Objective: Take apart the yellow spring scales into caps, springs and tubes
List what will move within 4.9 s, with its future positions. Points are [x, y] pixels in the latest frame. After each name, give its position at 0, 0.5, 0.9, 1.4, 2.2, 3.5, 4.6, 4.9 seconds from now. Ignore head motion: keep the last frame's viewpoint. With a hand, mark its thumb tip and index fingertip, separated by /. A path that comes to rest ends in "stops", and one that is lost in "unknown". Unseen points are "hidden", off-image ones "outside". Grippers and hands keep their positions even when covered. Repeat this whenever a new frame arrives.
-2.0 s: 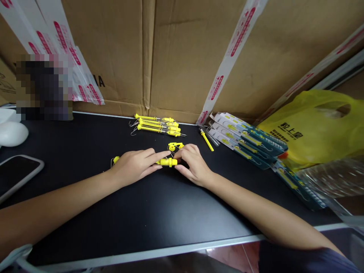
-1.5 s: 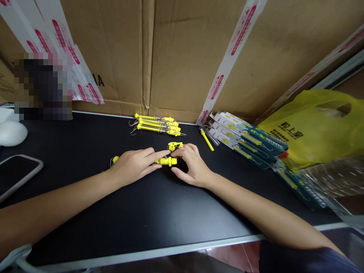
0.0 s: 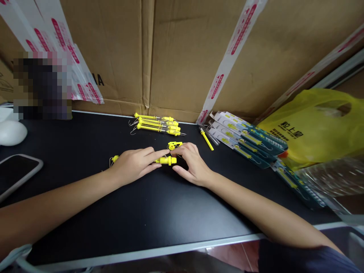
yellow screw cap: [174, 160] [174, 160] [174, 159] [174, 160] [175, 160] [175, 160] [180, 153] hidden
right hand: [172, 168]/[171, 157] [174, 164]/[173, 160] [173, 164]/[174, 161] [173, 164]/[173, 161] [173, 164]/[173, 161] [173, 165]/[174, 161] [178, 155]/[177, 154] [173, 152]/[171, 148]

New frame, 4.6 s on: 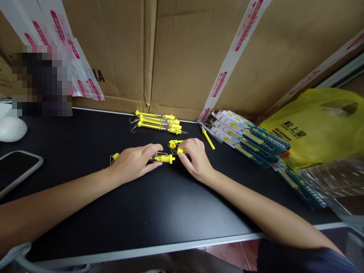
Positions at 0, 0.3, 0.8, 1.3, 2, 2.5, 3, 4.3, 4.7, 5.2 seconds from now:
yellow spring scale with hook: [143, 158] [143, 158] [144, 159] [140, 154] [142, 154] [140, 156] [139, 157] [142, 163] stops
metal wire loop handle: [172, 152] [174, 153] [176, 154] [178, 156] [172, 158] [168, 159] hidden [171, 173] [170, 173] [171, 176]
left hand: [160, 163]/[162, 150] [159, 162]/[160, 155] [160, 163]/[162, 155] [157, 155]/[160, 147] [158, 155]/[163, 145] [159, 157]/[163, 148] [158, 159]/[162, 149] [161, 167]/[159, 163] [161, 168]/[156, 164] [163, 171]/[156, 165]
right hand: [179, 153]/[178, 153] [174, 151]/[172, 146] [170, 152]/[165, 143] [176, 156]/[172, 157] [163, 164]/[159, 158] [163, 164]/[167, 171] [167, 165]/[167, 168] [171, 165]/[163, 162] [171, 163]/[161, 163] [169, 166]/[163, 167]

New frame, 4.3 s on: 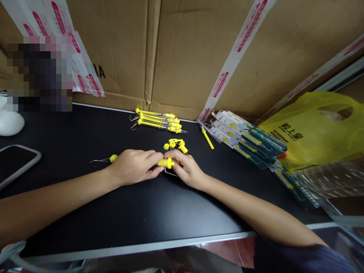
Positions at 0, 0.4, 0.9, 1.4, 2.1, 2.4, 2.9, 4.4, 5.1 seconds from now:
left hand: [160, 165]/[158, 161] [161, 166]/[156, 162] [162, 169]/[155, 163] [161, 168]/[156, 162] [161, 163]/[155, 161] [162, 163]/[157, 159] [161, 161]/[158, 157] [161, 159]/[161, 154] [163, 162]/[157, 158]
right hand: [171, 163]/[163, 160] [170, 161]/[161, 161] [169, 164]/[162, 164] [169, 162]/[163, 162] [168, 160]/[160, 160] [168, 159]/[163, 160] [170, 160]/[163, 157] [170, 158]/[172, 156] [169, 158]/[164, 156]

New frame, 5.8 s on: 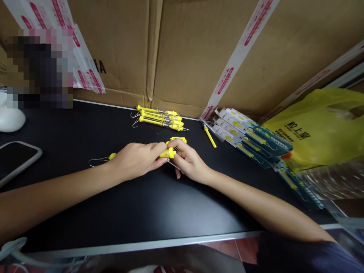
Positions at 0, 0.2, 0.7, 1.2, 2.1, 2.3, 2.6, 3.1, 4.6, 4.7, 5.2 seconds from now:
yellow spring scale with hook: [143, 155] [142, 148] [141, 151] [142, 152] [135, 148] [136, 152] [135, 156] stops
metal wire loop handle: [175, 166] [173, 155] [176, 160] [173, 158] [167, 154] hidden hidden hidden [169, 167] stops
left hand: [164, 157]/[159, 153] [162, 148]/[156, 145] [163, 155]/[156, 152] [163, 149]/[157, 148] [159, 147]/[157, 142] [158, 148]/[155, 143] [160, 156]/[157, 153] [158, 156]/[155, 153] [160, 156]/[158, 152] [160, 156]/[161, 151] [160, 154]/[159, 154]
right hand: [170, 154]/[168, 152] [167, 145]/[165, 143] [169, 148]/[167, 148] [166, 147]/[167, 146] [169, 151]/[168, 146] [164, 153]/[167, 157] [163, 156]/[167, 163] [162, 157]/[166, 163] [161, 157]/[163, 158] [161, 156]/[167, 156] [159, 160]/[167, 160]

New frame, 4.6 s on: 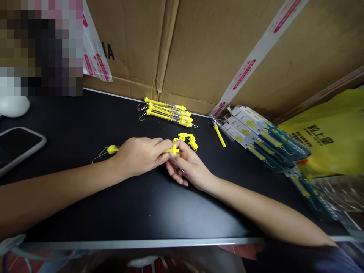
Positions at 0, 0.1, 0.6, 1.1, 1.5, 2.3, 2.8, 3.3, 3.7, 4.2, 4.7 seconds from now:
metal wire loop handle: [178, 165] [178, 165] [179, 166] [179, 163] [180, 163] [182, 142] hidden hidden hidden hidden hidden
right hand: [170, 154]/[172, 155] [171, 153]/[176, 153] [168, 156]/[177, 157] [175, 153]/[175, 152] [178, 151]/[176, 150] [183, 139]/[181, 138] [179, 148]/[179, 147] [172, 145]/[172, 145] [172, 158]/[171, 147] [173, 156]/[174, 148] [174, 156]/[176, 150]

